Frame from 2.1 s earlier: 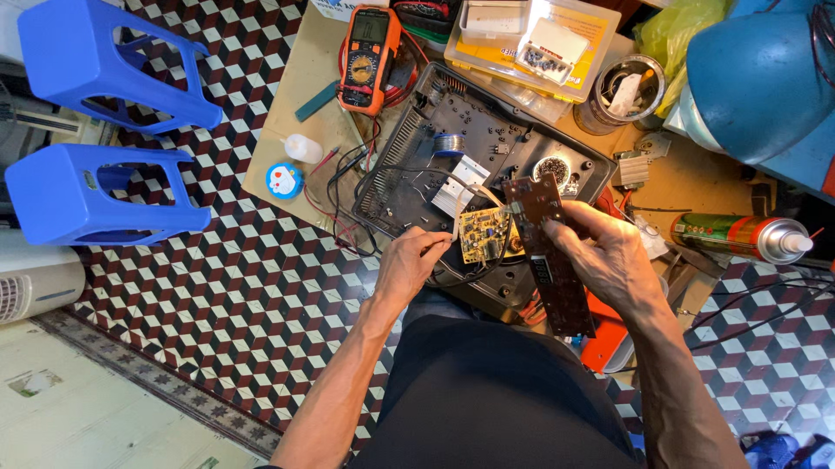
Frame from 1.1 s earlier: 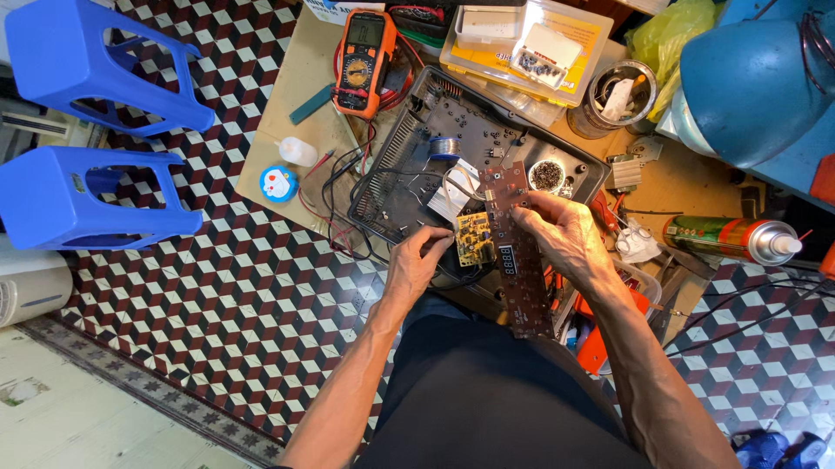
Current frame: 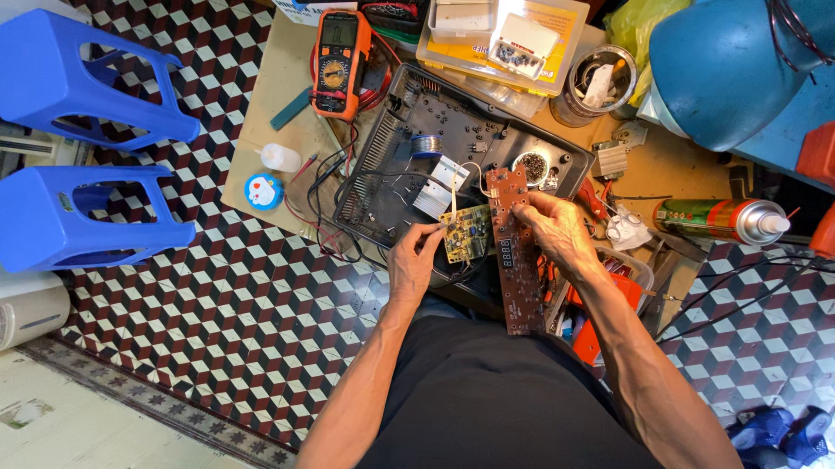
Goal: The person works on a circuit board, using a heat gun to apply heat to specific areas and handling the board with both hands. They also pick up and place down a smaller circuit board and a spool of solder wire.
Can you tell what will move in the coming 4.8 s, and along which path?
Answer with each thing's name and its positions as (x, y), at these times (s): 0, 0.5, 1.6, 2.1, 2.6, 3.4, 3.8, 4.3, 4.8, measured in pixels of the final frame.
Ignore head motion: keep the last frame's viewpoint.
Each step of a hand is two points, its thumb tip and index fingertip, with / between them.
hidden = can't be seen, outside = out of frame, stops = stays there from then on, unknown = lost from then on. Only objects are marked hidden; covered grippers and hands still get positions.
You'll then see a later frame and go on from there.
long brown display circuit board: (517, 251) (516, 254) (525, 255) (526, 255) (530, 255) (564, 215) stops
yellow circuit board: (471, 234) (469, 235) (474, 236) (474, 236) (474, 238) (439, 233) (437, 222) (435, 223) (469, 238)
right hand: (519, 207)/(510, 208) (519, 208)/(512, 204) (525, 212)/(518, 205) (526, 211)/(519, 207) (527, 212)/(527, 206) (438, 231)/(438, 221) (438, 226)/(444, 223) (438, 224)/(446, 220) (498, 235)/(501, 222)

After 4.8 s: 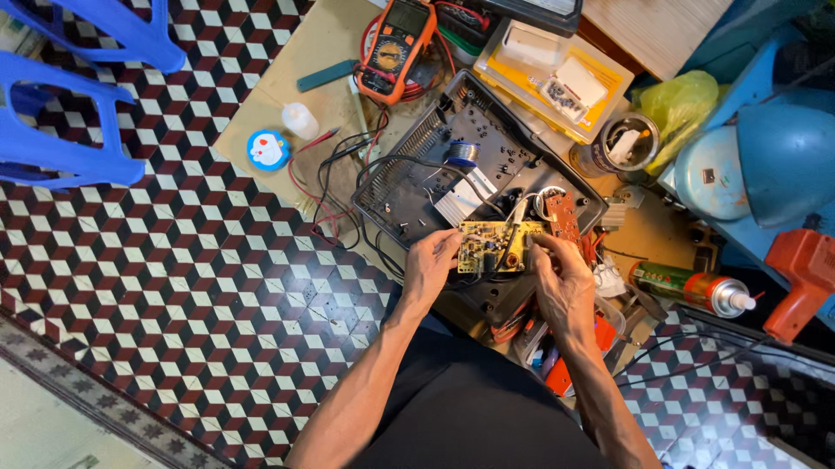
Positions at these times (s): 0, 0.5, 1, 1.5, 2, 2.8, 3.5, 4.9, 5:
long brown display circuit board: (565, 231) (565, 231) (565, 231) (565, 231) (558, 232) (535, 253) (531, 299) (526, 289) (528, 287)
yellow circuit board: (500, 248) (509, 246) (499, 241) (520, 242) (516, 233) stops
silver finned heat sink: (465, 197) (465, 197) (465, 197) (465, 197) (465, 197) (465, 197) (474, 196) (492, 121) (492, 121)
black power cord with white plug: (518, 210) (518, 210) (528, 227) (492, 291) (403, 205) (473, 247) stops
left hand: (458, 236)/(460, 234) (459, 234)/(456, 231) (462, 232)/(460, 229) (470, 230)/(472, 227) (402, 236)/(419, 245) (435, 205)/(415, 212) (481, 174)/(484, 165) (491, 93)/(481, 81) (493, 92)/(495, 65)
right hand: (535, 251)/(535, 239) (536, 262)/(536, 256) (521, 247)/(535, 232) (477, 307)/(483, 293) (547, 272)/(577, 258) (532, 291)/(580, 266) (524, 300)/(575, 299) (522, 288)/(570, 292) (521, 288)/(569, 291)

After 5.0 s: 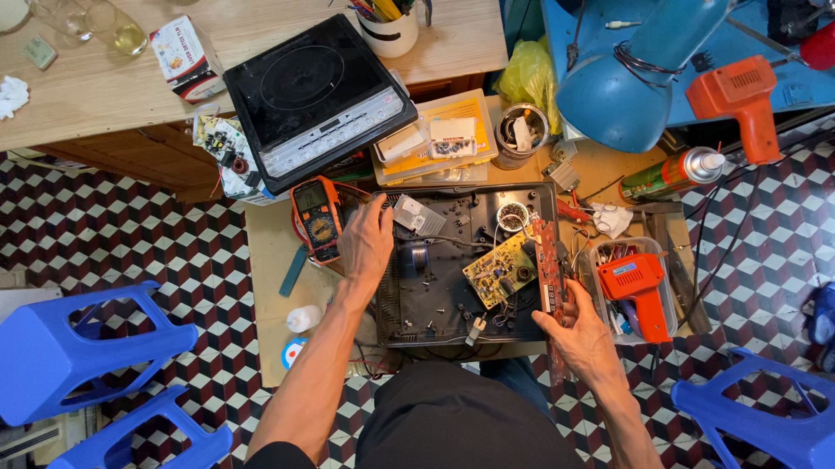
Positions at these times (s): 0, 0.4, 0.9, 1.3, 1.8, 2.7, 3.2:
long brown display circuit board: (549, 293) (514, 301) (425, 303) (418, 302) (430, 290) (390, 295) (429, 324)
yellow circuit board: (501, 270) (514, 272) (493, 275) (489, 268) (502, 267) (512, 264) (534, 257)
blue spool of solder wire: (414, 255) (421, 256) (272, 284) (292, 266) (297, 293) stops
left hand: (397, 215)/(384, 199) (436, 258)/(417, 240) (283, 282)/(268, 282) (296, 262)/(301, 263) (427, 274)/(426, 271) (385, 258)/(408, 265) (417, 343)/(426, 297)
right hand: (537, 316)/(573, 281) (500, 313)/(535, 285) (411, 319)/(456, 279) (409, 324)/(451, 275) (411, 313)/(461, 268) (527, 272)/(524, 274) (553, 262)/(552, 255)

